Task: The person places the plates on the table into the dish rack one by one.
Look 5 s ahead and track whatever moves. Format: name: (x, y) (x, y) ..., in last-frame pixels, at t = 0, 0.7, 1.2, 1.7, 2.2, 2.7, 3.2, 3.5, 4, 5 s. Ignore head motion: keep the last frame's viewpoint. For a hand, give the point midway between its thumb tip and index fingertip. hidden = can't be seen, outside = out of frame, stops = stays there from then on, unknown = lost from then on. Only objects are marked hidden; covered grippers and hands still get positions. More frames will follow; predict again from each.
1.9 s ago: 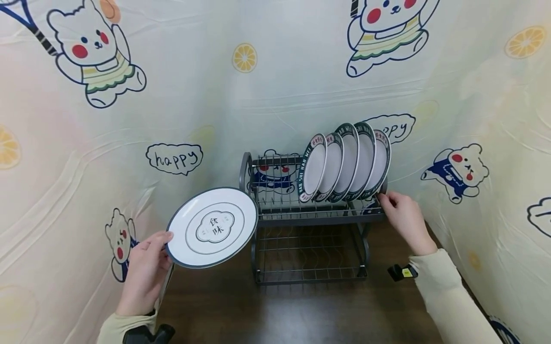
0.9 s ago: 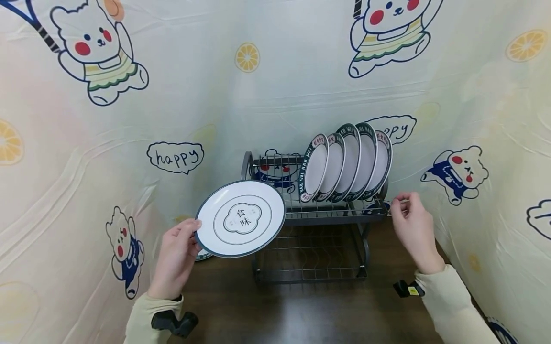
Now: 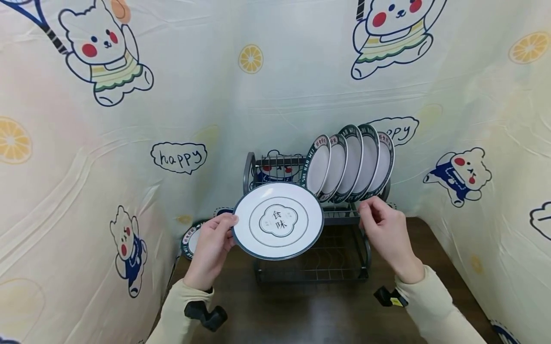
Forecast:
white plate with thin blue rim and central characters: (278, 221) (299, 226) (305, 229) (309, 226) (320, 210) (323, 182) (324, 158) (320, 152) (308, 154) (299, 165)
left hand: (230, 219) (251, 221) (257, 223) (253, 214) (235, 190) (238, 191) stops
right hand: (354, 210) (337, 221) (335, 224) (341, 219) (349, 201) (350, 173) (347, 152) (339, 146) (320, 146) (298, 157)

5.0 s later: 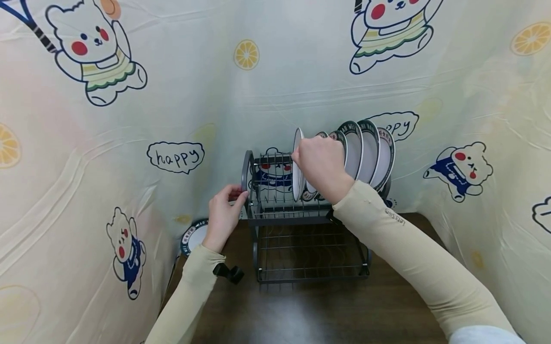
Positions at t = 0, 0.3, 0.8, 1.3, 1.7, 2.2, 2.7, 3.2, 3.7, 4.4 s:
right hand: (297, 155) (296, 156) (299, 155) (299, 156) (303, 153) (319, 155) (341, 165) (368, 174) (396, 180) (390, 193)

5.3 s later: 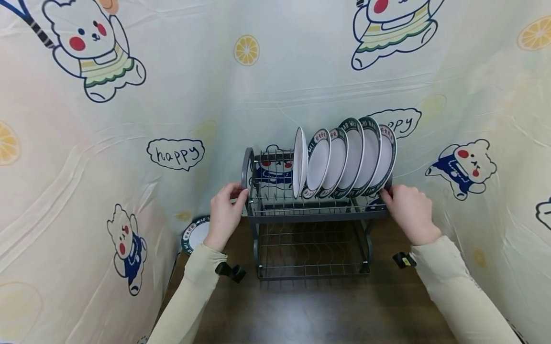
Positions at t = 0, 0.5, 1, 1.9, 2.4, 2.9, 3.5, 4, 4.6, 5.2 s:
left hand: (239, 189) (238, 189) (217, 196) (198, 224) (194, 238) (192, 249) (191, 252) (191, 254) stops

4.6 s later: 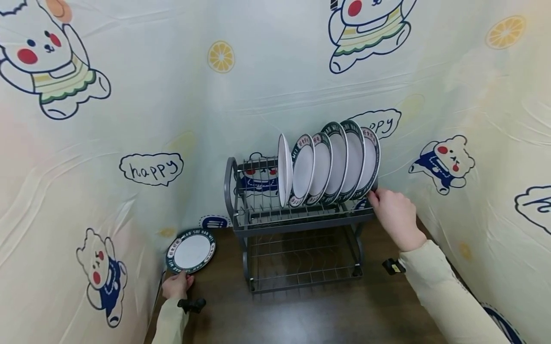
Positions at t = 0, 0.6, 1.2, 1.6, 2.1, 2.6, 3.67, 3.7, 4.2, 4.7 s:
white plate with green lettered rim: (191, 251) (191, 251) (190, 255) (191, 257) (191, 261) (190, 263) (189, 258) (189, 258) (191, 255) (191, 253)
left hand: (177, 275) (178, 276) (175, 279) (175, 280) (173, 285) (169, 285) (164, 281) (164, 280) (163, 276) (158, 272)

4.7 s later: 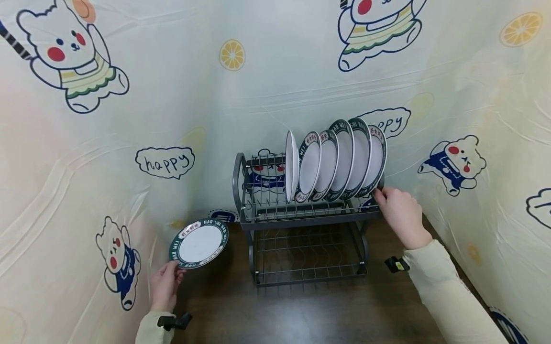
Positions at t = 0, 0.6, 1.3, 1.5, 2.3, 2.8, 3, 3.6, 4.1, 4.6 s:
white plate with green lettered rim: (200, 244) (194, 240) (190, 240) (191, 239) (191, 238) (192, 238) (193, 238) (200, 242) (213, 244) (221, 246)
left hand: (169, 261) (160, 257) (153, 254) (153, 253) (148, 246) (146, 244) (147, 243) (151, 244) (162, 243) (171, 242)

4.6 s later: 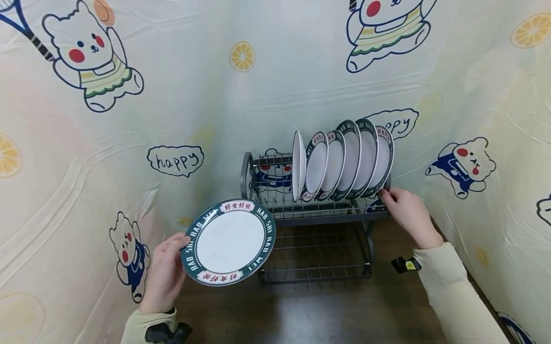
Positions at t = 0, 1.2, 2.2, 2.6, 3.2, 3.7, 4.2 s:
white plate with green lettered rim: (229, 242) (246, 240) (278, 236) (283, 235) (287, 243) (287, 248) (296, 243)
left hand: (181, 237) (199, 232) (229, 230) (234, 231) (237, 234) (240, 236) (235, 222)
right hand: (379, 200) (382, 204) (332, 223) (323, 224) (317, 229) (320, 239) (329, 234)

